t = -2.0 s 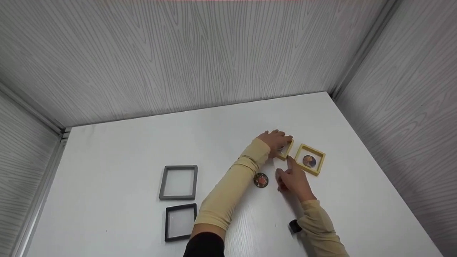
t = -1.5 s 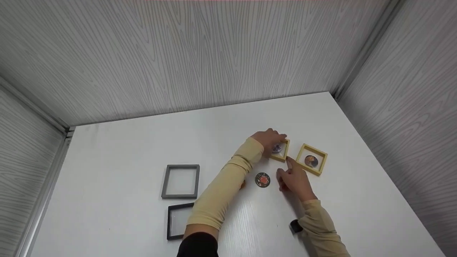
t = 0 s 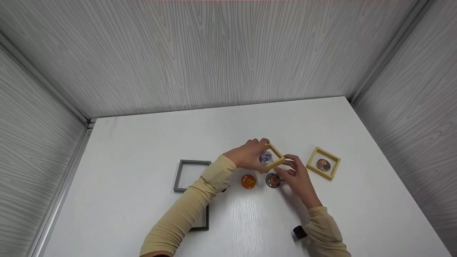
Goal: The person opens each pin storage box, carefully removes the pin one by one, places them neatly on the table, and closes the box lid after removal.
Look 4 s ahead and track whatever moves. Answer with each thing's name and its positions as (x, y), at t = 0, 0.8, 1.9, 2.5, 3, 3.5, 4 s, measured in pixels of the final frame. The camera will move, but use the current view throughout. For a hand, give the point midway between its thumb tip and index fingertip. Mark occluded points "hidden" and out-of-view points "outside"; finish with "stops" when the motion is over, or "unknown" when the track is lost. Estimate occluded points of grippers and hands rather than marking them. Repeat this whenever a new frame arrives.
yellow square pin box: (269, 156) (261, 173) (255, 194) (256, 201) (254, 203) (251, 208) (252, 208)
purple round pin: (266, 157) (257, 174) (250, 197) (252, 202) (250, 205) (246, 210) (247, 211)
left hand: (267, 154) (266, 168) (261, 189) (261, 195) (259, 199) (254, 203) (255, 204)
right hand: (275, 158) (265, 166) (255, 187) (254, 189) (253, 191) (249, 197) (250, 196)

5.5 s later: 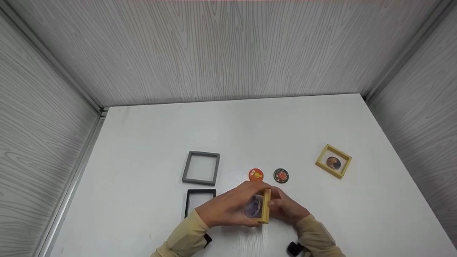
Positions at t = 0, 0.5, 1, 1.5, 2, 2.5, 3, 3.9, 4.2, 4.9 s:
yellow square pin box: (258, 206) (254, 206) (247, 207) (244, 207) (244, 207) (244, 207) (244, 207) (238, 207) (239, 208) (245, 207)
purple round pin: (253, 207) (247, 207) (243, 207) (241, 208) (242, 208) (242, 208) (243, 208) (241, 207) (245, 207) (290, 184)
left hand: (265, 203) (257, 198) (248, 198) (244, 198) (233, 195) (226, 197) (227, 197) (230, 197) stops
right hand: (259, 193) (255, 194) (253, 194) (248, 205) (250, 204) (250, 205) (249, 204) (234, 205) (237, 206) (281, 182)

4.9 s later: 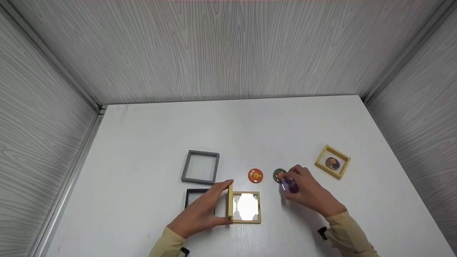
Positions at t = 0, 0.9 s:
purple round pin: (289, 184) (306, 180)
right hand: (280, 183) (297, 175)

